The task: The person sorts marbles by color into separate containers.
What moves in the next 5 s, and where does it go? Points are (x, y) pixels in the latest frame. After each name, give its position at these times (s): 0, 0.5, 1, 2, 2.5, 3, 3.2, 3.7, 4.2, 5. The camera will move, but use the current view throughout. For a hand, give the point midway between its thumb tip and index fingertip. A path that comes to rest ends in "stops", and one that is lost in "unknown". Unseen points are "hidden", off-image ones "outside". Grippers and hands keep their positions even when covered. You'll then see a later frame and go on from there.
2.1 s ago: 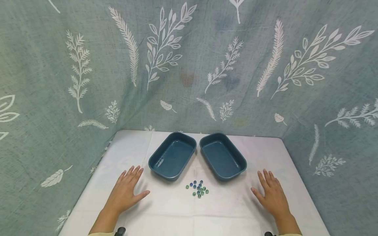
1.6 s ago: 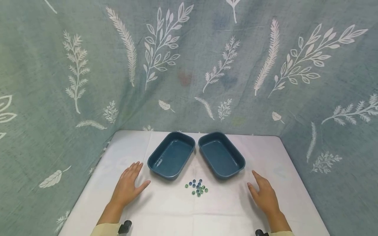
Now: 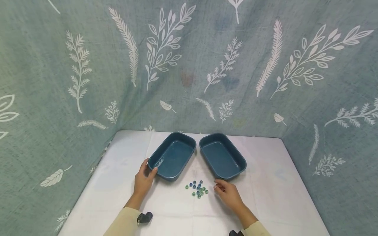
green glass marble: (207, 191) (207, 191) (207, 192) (204, 183) (195, 168) (184, 162) (180, 160) (171, 158) (169, 162) (166, 167)
right hand: (207, 183) (202, 187) (199, 190) (196, 183) (187, 169) (177, 161) (172, 161) (164, 158) (162, 162) (160, 166)

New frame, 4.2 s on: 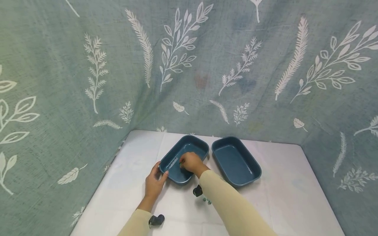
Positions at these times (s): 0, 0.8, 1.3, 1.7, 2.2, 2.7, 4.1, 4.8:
right hand: (173, 164) (171, 168) (174, 162) (191, 166) (204, 180) (211, 188) (209, 191) (210, 184)

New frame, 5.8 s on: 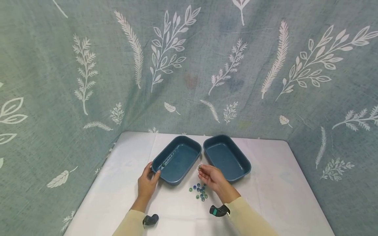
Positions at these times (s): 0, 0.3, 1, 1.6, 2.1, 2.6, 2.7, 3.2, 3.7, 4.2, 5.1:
green glass marble: (200, 168) (195, 161) (180, 151) (171, 157) (168, 161) (169, 162) (169, 162) (165, 162) stops
right hand: (193, 165) (188, 159) (173, 150) (163, 157) (161, 161) (164, 161) (164, 161) (164, 160) (166, 153) (178, 160) (199, 187)

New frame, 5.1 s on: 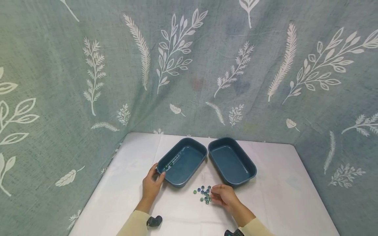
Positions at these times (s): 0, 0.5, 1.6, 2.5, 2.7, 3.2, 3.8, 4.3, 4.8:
green glass marble: (210, 199) (210, 199) (211, 193) (200, 172) (195, 168) (187, 159) (176, 158) (175, 164) (175, 165)
right hand: (204, 189) (203, 196) (203, 192) (192, 169) (187, 165) (180, 157) (169, 157) (167, 163) (170, 163)

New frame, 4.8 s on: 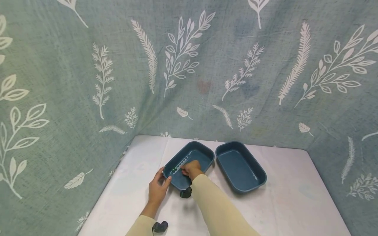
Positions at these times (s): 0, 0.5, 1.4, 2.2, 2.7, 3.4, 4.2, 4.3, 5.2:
right hand: (176, 167) (176, 164) (184, 166) (206, 188) (211, 196) (208, 197) (210, 206) (208, 207) (209, 200)

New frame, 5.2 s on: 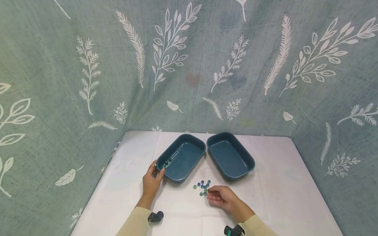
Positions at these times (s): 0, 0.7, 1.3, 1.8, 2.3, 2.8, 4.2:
green glass marble: (209, 190) (204, 176) (194, 161) (184, 153) (179, 153) (176, 156) (174, 161)
right hand: (202, 189) (197, 173) (187, 159) (177, 152) (172, 152) (169, 155) (170, 160)

